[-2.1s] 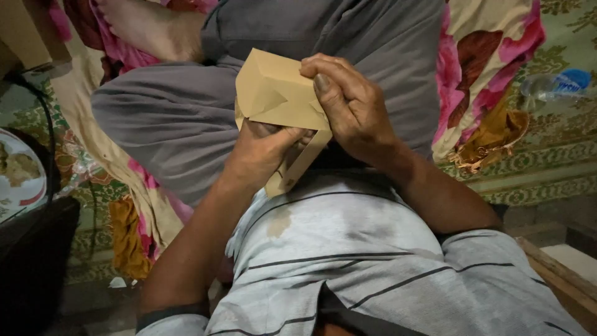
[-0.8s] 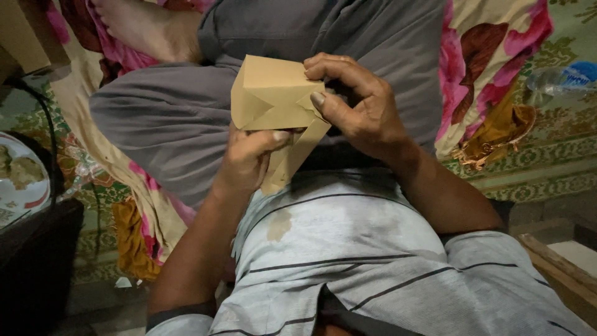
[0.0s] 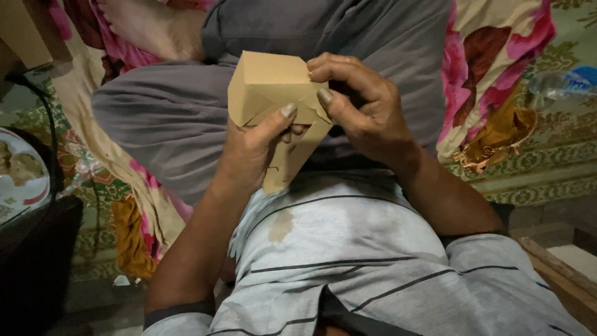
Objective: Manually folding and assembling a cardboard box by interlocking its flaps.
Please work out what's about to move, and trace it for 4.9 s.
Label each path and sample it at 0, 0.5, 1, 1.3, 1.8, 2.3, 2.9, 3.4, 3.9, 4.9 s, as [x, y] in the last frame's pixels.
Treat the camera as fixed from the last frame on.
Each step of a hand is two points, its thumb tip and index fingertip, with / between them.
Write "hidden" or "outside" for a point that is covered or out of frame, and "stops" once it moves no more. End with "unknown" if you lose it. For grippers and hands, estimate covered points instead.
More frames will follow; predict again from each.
brown cardboard box: [278, 98] [271, 96] [275, 99] [272, 93] [255, 87] [246, 63] [252, 42] [252, 54] outside [265, 25]
left hand: [293, 107]/[292, 91] [296, 113]/[288, 84] [287, 103]/[289, 97] [277, 98]/[285, 100] [226, 80]/[253, 72] [203, 60]/[243, 44] [197, 48]/[240, 35] [254, 108]/[298, 96] [295, 130]/[303, 126] [296, 114]/[281, 96]
right hand: [326, 94]/[314, 79] [316, 103]/[312, 83] [312, 101]/[310, 79] [337, 91]/[327, 59] [344, 117]/[339, 95] [287, 228]/[275, 196] [290, 129]/[319, 83] [324, 48]/[329, 24] outside [338, 34]/outside

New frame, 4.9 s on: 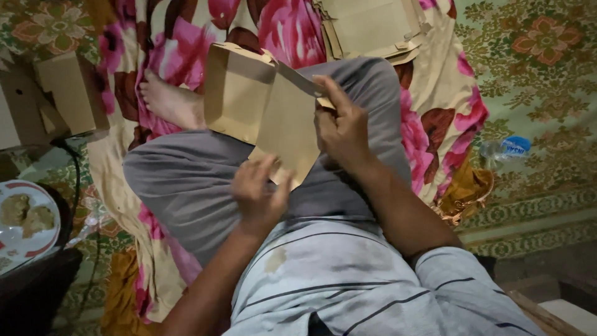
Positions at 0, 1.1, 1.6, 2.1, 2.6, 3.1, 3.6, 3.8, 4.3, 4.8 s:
brown cardboard box: [268, 107] [255, 118] [246, 122] [244, 127] [241, 128] [238, 139] [248, 145] [250, 147] [251, 151] [253, 151]
left hand: [291, 171]/[278, 156] [252, 176]/[265, 175] [291, 174]/[283, 167] [286, 190]/[275, 172] [297, 114]/[284, 121] [281, 115]/[277, 140] [277, 129]/[279, 151] [282, 134]/[284, 156] [284, 148]/[285, 165] [284, 161]/[285, 161]
right hand: [322, 113]/[317, 80] [307, 128]/[315, 143] [305, 145]/[312, 157] [296, 165]/[306, 177] [296, 168]/[309, 184] [307, 162]/[305, 173] [301, 155]/[299, 137] [302, 154]/[301, 138] [298, 158]/[300, 155] [299, 155]/[302, 154]

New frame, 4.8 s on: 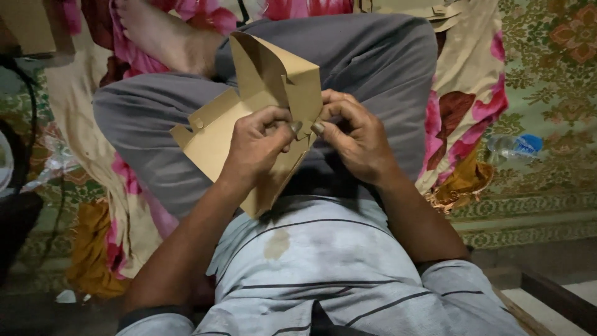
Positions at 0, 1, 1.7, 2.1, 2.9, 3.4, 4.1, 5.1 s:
left hand: [295, 127]/[296, 128] [292, 128]/[287, 132] [285, 127]/[283, 135] [292, 129]/[288, 132] [292, 122]/[295, 118] [283, 142]/[292, 132] [286, 130]/[288, 130] [284, 136]/[286, 144]
right hand: [315, 123]/[319, 122] [303, 116]/[308, 113] [299, 114]/[304, 114] [305, 111]/[310, 115] [306, 112]/[311, 108] [307, 144]/[309, 132] [309, 128]/[315, 122] [309, 151]/[310, 140]

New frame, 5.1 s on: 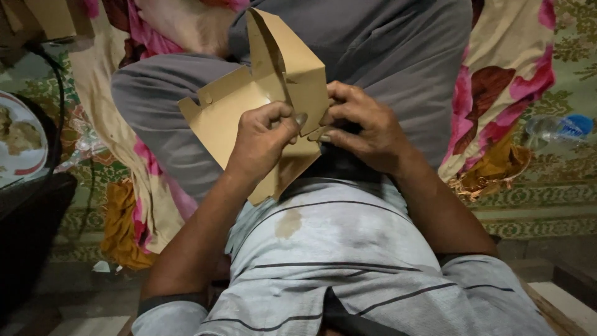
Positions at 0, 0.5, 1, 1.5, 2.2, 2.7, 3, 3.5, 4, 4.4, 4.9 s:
brown cardboard box: [267, 96] [269, 95] [287, 90] [284, 94] [288, 98] [294, 93] [294, 95] [297, 91] [295, 92] [293, 89] [291, 88]
left hand: [297, 118]/[299, 127] [307, 114]/[308, 119] [317, 109]/[315, 117] [313, 112]/[310, 119] [313, 122]/[309, 132] [315, 120]/[316, 129] [316, 110]/[320, 127] [319, 101]/[318, 127] [310, 98]/[316, 124] [316, 99]/[317, 103] [320, 102]/[315, 117]
right hand: [322, 133]/[323, 122] [332, 115]/[333, 121] [335, 109]/[343, 117] [337, 127]/[339, 120] [333, 134]/[336, 130] [340, 116]/[350, 124] [339, 115]/[350, 123] [344, 113]/[347, 116] [341, 112]/[340, 108] [338, 114]/[337, 107] [335, 113]/[339, 112]

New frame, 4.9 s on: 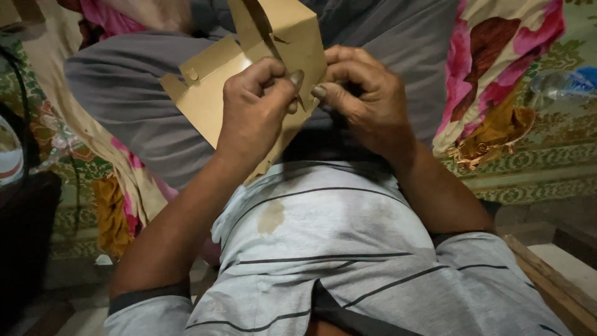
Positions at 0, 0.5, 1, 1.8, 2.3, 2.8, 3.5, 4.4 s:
brown cardboard box: [261, 63] [260, 66] [260, 72] [259, 72] [257, 73] [258, 72] [234, 75] [229, 101]
left hand: [296, 77]/[291, 95] [290, 84]/[303, 86] [308, 90]/[313, 99] [295, 85]/[300, 103] [298, 98]/[304, 100] [295, 97]/[306, 89] [280, 86]/[290, 78] [277, 137]/[265, 86]
right hand: [314, 88]/[318, 87] [314, 85]/[325, 86] [314, 87]/[324, 88] [312, 79]/[325, 84] [311, 81]/[321, 84] [315, 79]/[325, 84] [290, 66]/[283, 40] [282, 66]/[283, 66]

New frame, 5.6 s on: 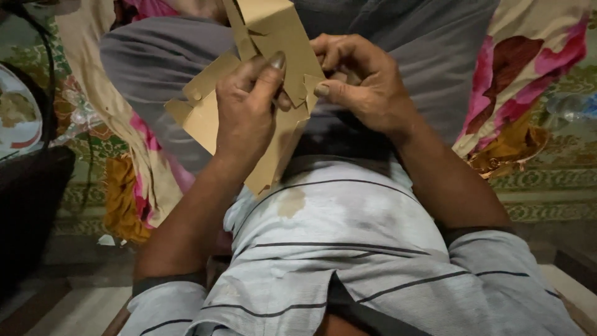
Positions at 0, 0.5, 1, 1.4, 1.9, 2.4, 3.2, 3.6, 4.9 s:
brown cardboard box: [263, 79] [259, 80] [261, 81] [263, 78] [286, 68] [288, 69] [287, 69] [286, 70] [284, 77]
left hand: [280, 60]/[293, 83] [285, 63]/[288, 95] [289, 67]/[286, 103] [291, 72]/[288, 106] [310, 69]/[303, 99] [319, 76]/[312, 103] [314, 76]/[310, 96] [322, 83]/[330, 80] [313, 93]/[325, 91]
right hand: [316, 88]/[329, 70] [316, 99]/[321, 89] [325, 116]/[319, 98] [325, 104]/[330, 103] [340, 84]/[349, 92] [339, 88]/[343, 93] [333, 87]/[347, 88] [331, 88]/[347, 90] [338, 96]/[343, 93]

